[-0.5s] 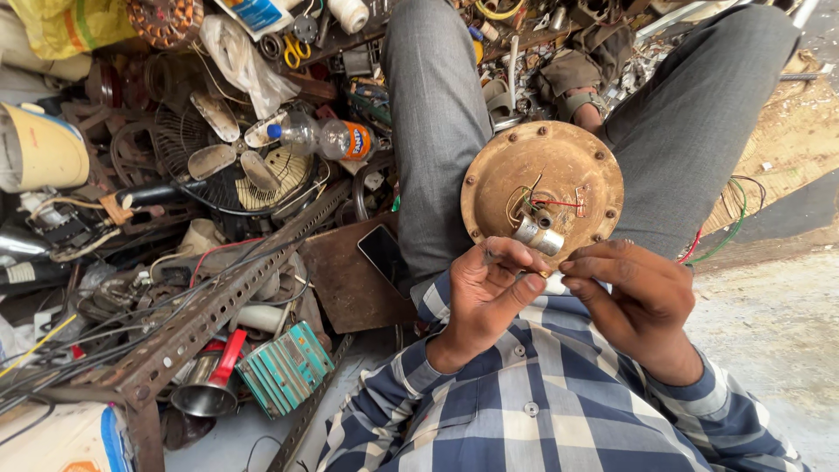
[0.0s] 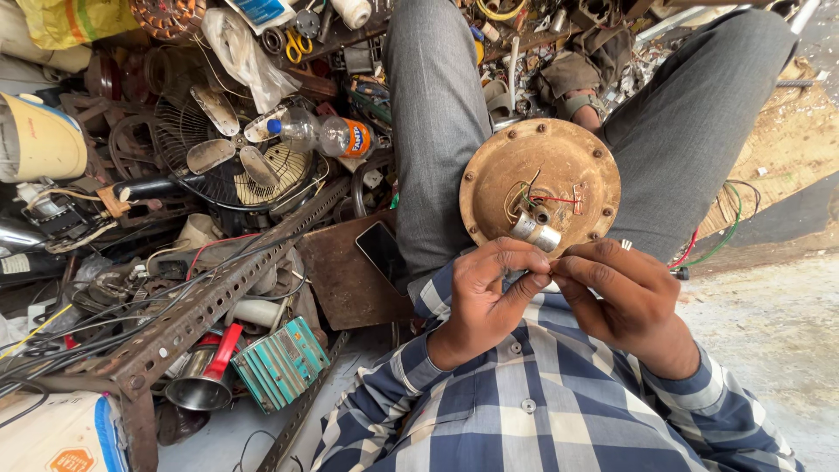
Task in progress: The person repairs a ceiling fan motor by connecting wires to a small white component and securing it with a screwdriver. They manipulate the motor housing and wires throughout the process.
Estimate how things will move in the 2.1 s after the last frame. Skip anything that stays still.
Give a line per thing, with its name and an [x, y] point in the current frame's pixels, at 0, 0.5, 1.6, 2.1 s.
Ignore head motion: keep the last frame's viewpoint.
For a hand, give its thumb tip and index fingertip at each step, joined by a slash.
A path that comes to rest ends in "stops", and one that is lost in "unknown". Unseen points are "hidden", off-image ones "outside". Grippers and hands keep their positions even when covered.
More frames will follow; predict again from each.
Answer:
left hand: [548, 275]/[546, 266] [554, 283]/[549, 268] [462, 165]/[474, 168] [470, 180]/[471, 180]
right hand: [555, 267]/[563, 259] [559, 279]/[560, 274] [623, 178]/[612, 184] [674, 146]/[658, 154]

